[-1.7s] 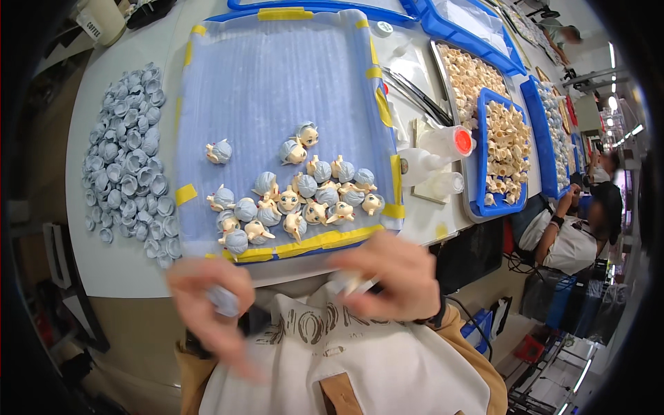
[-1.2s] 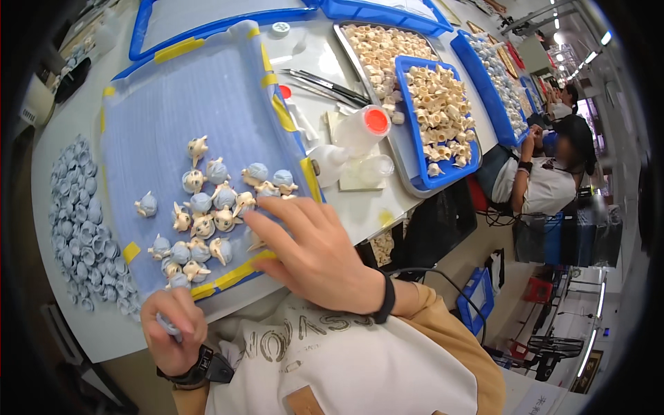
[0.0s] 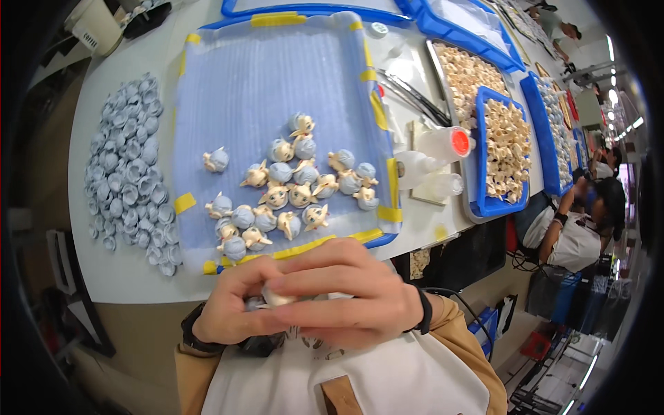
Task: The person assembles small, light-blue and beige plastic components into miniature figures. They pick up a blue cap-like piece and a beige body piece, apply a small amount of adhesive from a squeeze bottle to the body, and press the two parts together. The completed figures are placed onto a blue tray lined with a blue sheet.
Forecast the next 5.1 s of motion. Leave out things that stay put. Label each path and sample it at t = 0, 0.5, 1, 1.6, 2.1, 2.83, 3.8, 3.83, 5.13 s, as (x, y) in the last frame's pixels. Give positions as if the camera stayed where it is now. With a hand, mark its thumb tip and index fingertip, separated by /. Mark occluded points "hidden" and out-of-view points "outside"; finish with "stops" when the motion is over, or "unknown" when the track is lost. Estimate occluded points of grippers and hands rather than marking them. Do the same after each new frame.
beige figure head: (278, 295) (288, 321) (309, 276) (467, 188) (460, 189) (328, 301) (341, 227) (341, 226) (339, 207)
light-blue hair cap: (255, 304) (267, 318) (290, 298) (278, 295) (283, 282) (308, 289) (332, 226) (332, 225) (350, 205)
light-blue hair cap: hidden hidden hidden hidden hidden (266, 298) (166, 248) (168, 238) (260, 271)
left hand: (283, 323)/(292, 291) (296, 353)/(296, 326) (283, 296)/(303, 285) (264, 305)/(288, 280) (271, 296)/(288, 264) (312, 318)/(305, 270) (149, 229)/(176, 203) (152, 229)/(181, 208) (238, 288)/(260, 250)
right hand: (308, 311)/(281, 310) (322, 343)/(299, 324) (309, 300)/(307, 275) (470, 199)/(472, 178) (464, 199)/(471, 184) (332, 312)/(339, 285) (347, 241)/(351, 203) (348, 242)/(351, 203) (489, 199)/(493, 184)

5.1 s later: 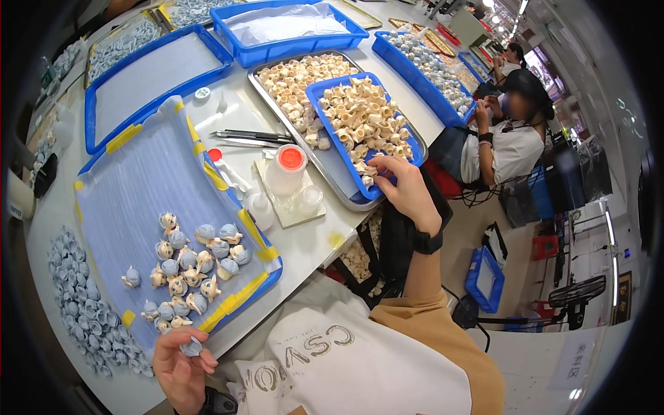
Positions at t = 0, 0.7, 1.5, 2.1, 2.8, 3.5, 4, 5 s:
beige figure head: (371, 170) (206, 378) (243, 373) (284, 283) (327, 191) (340, 197) (223, 338) (235, 337)
light-blue hair cap: (191, 347) (210, 358) (231, 370) (233, 363) (235, 354) (224, 346) (233, 340) (244, 333)
left hand: (181, 364)/(185, 331) (198, 381)/(208, 340) (257, 390)/(247, 355) (239, 370)/(244, 349) (229, 366)/(226, 341) (220, 365)/(211, 333) (216, 351)/(210, 330) (230, 347)/(221, 337)
right hand: (380, 177)/(375, 162) (231, 382)/(228, 375) (257, 384)/(224, 357) (249, 360)/(224, 351) (334, 199)/(325, 181) (330, 215)/(341, 194) (244, 345)/(221, 332) (258, 341)/(233, 337)

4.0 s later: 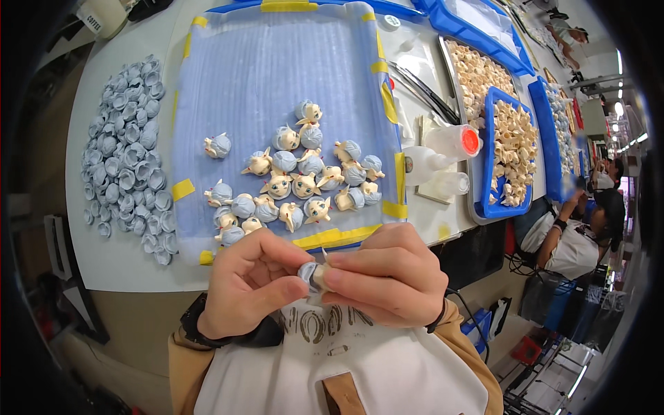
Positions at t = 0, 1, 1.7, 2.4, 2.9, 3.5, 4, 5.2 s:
beige figure head: (323, 276) (328, 279) (330, 292) (366, 210) stops
light-blue hair cap: (309, 276) (323, 274) (325, 285) (361, 216) stops
light-blue hair cap: hidden hidden hidden hidden (166, 249) (144, 251) (146, 255) (228, 302)
left hand: (297, 286)/(300, 257) (312, 286)/(308, 270) (317, 287)/(309, 221) (183, 266)/(121, 217) (176, 247)/(156, 237) (148, 241)/(141, 234) (150, 246)/(145, 236) (247, 310)/(256, 304)
right hand: (333, 292)/(335, 270) (345, 292)/(335, 280) (323, 295)/(326, 258) (389, 225)/(405, 180) (394, 235)/(400, 212) (493, 202)/(498, 194) (511, 190)/(514, 183) (352, 324)/(339, 293)

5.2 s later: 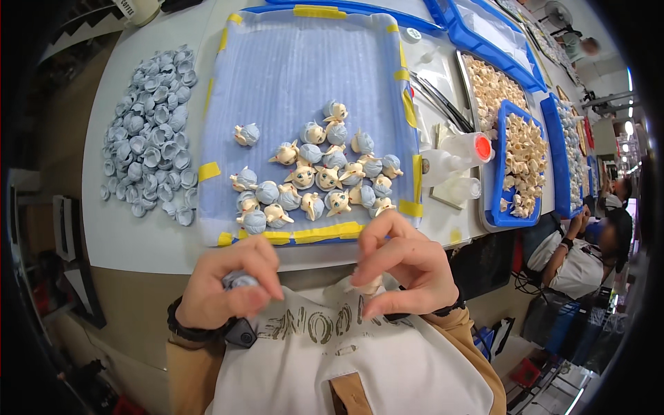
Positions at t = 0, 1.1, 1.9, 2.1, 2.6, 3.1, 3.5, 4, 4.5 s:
beige figure head: (370, 284) (493, 213) (478, 195) (477, 195) (372, 287) (329, 293) (321, 291) (301, 306) (311, 340)
light-blue hair cap: (242, 282) (190, 222) (276, 272) (286, 273) (316, 288) (310, 300) (302, 297) (287, 309) (299, 339)
light-blue hair cap: hidden hidden hidden (256, 276) (271, 288) hidden hidden hidden (294, 287)
left hand: (261, 291)/(269, 288) (168, 205)/(212, 196) (295, 292)/(281, 253) (304, 297)/(285, 245) (330, 322)/(311, 271) (332, 326)/(313, 275) (326, 330)/(303, 270) (307, 357)/(288, 283) (299, 385)/(297, 284)
right hand: (364, 314)/(355, 280) (480, 231)/(494, 208) (474, 204)/(487, 189) (474, 203)/(488, 191) (367, 311)/(379, 270) (336, 309)/(329, 275) (327, 312)/(324, 270) (316, 344)/(302, 291) (313, 347)/(301, 313)

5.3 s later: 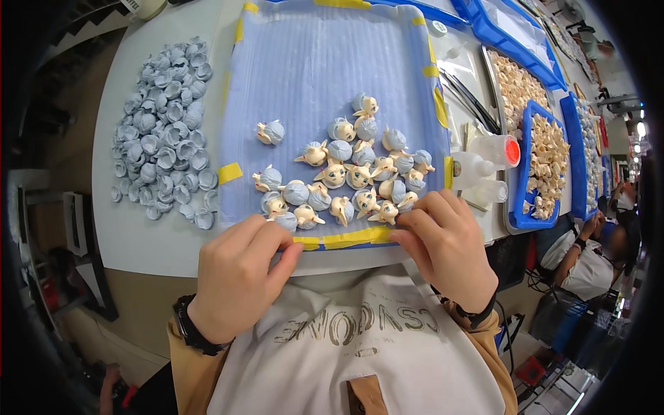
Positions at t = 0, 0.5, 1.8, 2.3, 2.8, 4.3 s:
blue tray lined with blue sheet: (335, 127) (333, 121) (337, 124) (333, 106) (343, 129) (333, 128)
left hand: (290, 251)/(282, 242) (277, 244)/(281, 224) (222, 275)/(221, 256) (236, 258)/(233, 237) (250, 282)/(245, 271) (362, 85)/(368, 62)
right hand: (399, 240)/(407, 223) (372, 253)/(368, 236) (427, 251)/(431, 233) (410, 238)/(412, 218) (415, 256)/(420, 239) (542, 240)/(550, 229)

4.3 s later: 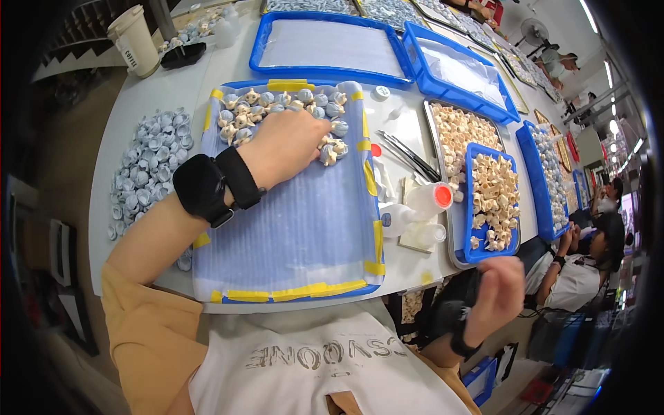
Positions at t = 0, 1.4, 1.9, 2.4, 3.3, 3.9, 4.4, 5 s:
light-blue hair cap: hidden (255, 276) (247, 276) (224, 276) (301, 321) (268, 291) (258, 311) (272, 300)
light-blue hair cap: hidden (233, 279) (226, 277) (196, 285) (232, 295) (253, 300) (256, 302) (259, 304)
assembled blue-haired figure: hidden (290, 284) (286, 286) (326, 156) stops
beige figure head: hidden hidden hidden hidden (325, 331) (289, 297) (285, 314) (289, 302)
left hand: (313, 155)/(317, 134) (285, 303)/(295, 265) (276, 299)/(288, 246) (233, 294)/(249, 241) (294, 329)/(325, 307) (272, 298)/(291, 293) (270, 325)/(287, 313) (271, 311)/(287, 301)
right hand: (482, 269)/(489, 258) (334, 311)/(345, 274) (336, 295)/(334, 252) (468, 265)/(477, 246) (322, 342)/(330, 320) (290, 312)/(285, 301) (290, 316)/(289, 292) (297, 312)/(298, 289)

